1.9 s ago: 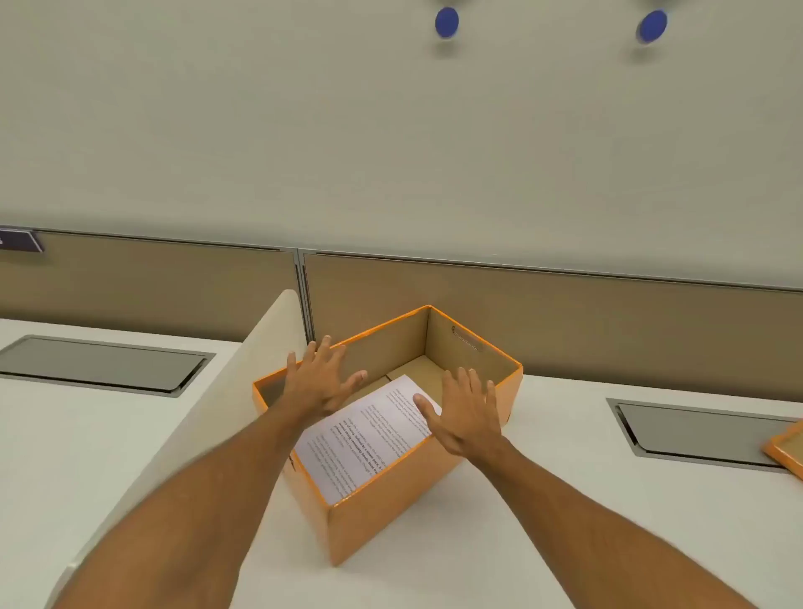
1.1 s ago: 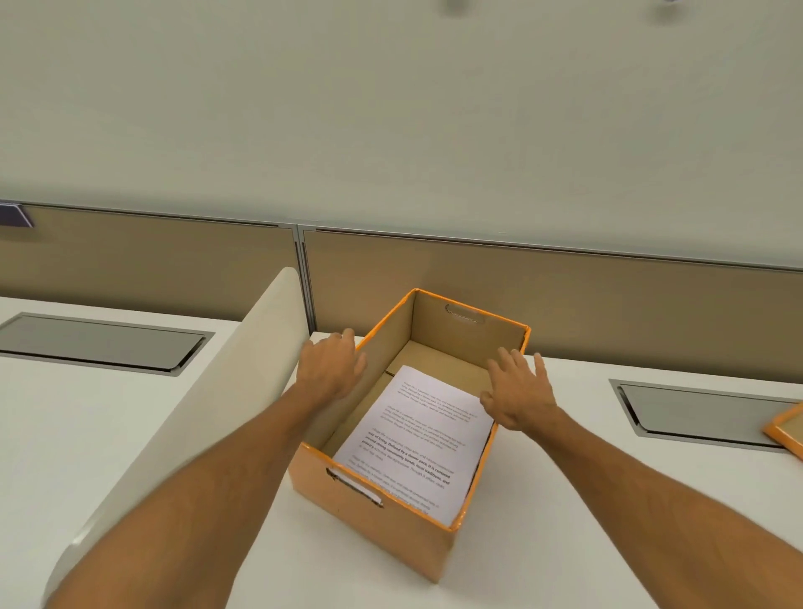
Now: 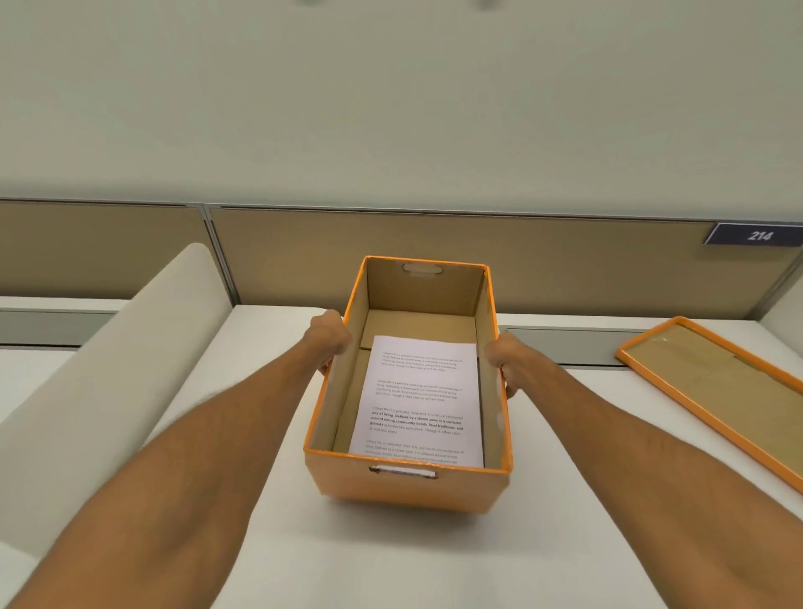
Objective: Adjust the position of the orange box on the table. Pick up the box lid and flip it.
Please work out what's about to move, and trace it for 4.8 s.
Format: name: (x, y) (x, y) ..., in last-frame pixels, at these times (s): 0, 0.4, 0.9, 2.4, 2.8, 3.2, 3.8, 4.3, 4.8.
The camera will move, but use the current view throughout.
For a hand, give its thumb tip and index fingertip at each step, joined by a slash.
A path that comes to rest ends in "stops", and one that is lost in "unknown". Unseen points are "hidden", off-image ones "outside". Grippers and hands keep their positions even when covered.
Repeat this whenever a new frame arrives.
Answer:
orange cardboard box: (414, 383) (496, 422) (514, 456) (468, 432) stops
orange box lid: (725, 387) (725, 387) (725, 387) (725, 387) (725, 387) (750, 414) (747, 421) (713, 355) (598, 328)
left hand: (341, 347)/(340, 341) (421, 392)/(414, 379) (448, 426)/(436, 412) (775, 405)/(721, 368) (744, 419)/(691, 390) (717, 422)/(674, 383) (684, 407)/(669, 388) (651, 329)/(643, 309) (517, 293)/(521, 279)
right hand: (499, 360)/(491, 360) (596, 398)/(588, 397) (617, 436)/(611, 433) outside (792, 402)/(799, 383) (791, 413)/(797, 396) outside outside/(797, 341) (696, 318)/(684, 310)

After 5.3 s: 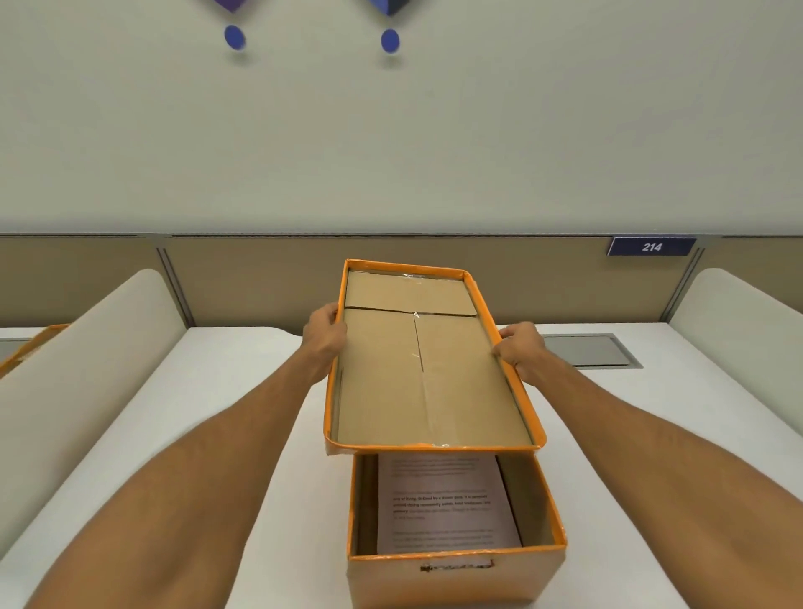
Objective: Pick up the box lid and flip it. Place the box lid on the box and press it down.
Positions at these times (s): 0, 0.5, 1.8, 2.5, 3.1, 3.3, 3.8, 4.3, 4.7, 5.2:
orange box lid: (424, 359) (424, 329) (427, 295) (437, 375) (440, 408) (440, 418) (444, 431) stops
left hand: (348, 319)/(354, 312) (364, 254)/(375, 240) (341, 290)/(345, 311) (357, 345)/(372, 349) (358, 376)/(373, 383) (355, 385)/(370, 392) (359, 403)/(352, 400) (380, 417)/(356, 415) (380, 422)/(358, 419) (403, 379)/(373, 354)
right hand: (496, 347)/(493, 345) (429, 243)/(436, 261) (486, 226)/(492, 227) (488, 343)/(487, 343) (491, 374)/(492, 377) (493, 384)/(494, 385) (501, 396)/(505, 398) (494, 415)/(519, 400) (495, 417)/(519, 401) (473, 387)/(496, 367)

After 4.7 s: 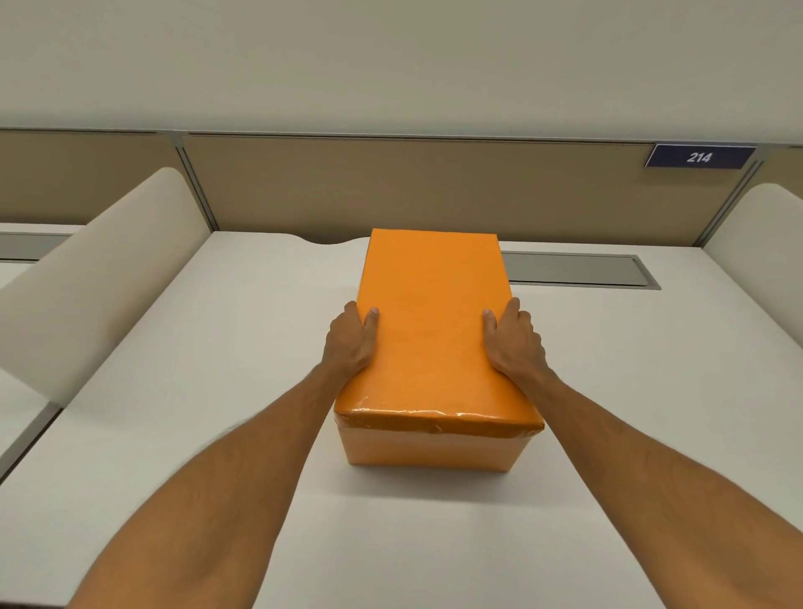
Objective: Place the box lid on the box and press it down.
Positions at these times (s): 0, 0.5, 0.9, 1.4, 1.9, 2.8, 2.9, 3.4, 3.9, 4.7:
orange cardboard box: (433, 448) (433, 448) (433, 448) (433, 448) (433, 448) (414, 430) (394, 420) (280, 372) (195, 335) (177, 305)
orange box lid: (435, 326) (436, 327) (440, 336) (441, 338) (438, 332) (410, 318) (390, 310) (294, 280) (229, 259) (216, 240)
left hand: (376, 307)/(358, 307) (401, 271)/(376, 250) (416, 272)/(396, 246) (419, 279)/(396, 253) (391, 268)/(366, 255) (341, 276)/(330, 289) (322, 270)/(312, 285) (238, 239)/(224, 259) (181, 221)/(179, 239) (174, 202)/(170, 217)
right hand: (487, 311)/(514, 300) (469, 283)/(496, 268) (440, 273)/(465, 249) (440, 276)/(464, 252) (458, 279)/(495, 251) (437, 276)/(461, 278) (420, 268)/(444, 271) (311, 236)/(342, 240) (247, 222)/(283, 231) (232, 208)/(269, 219)

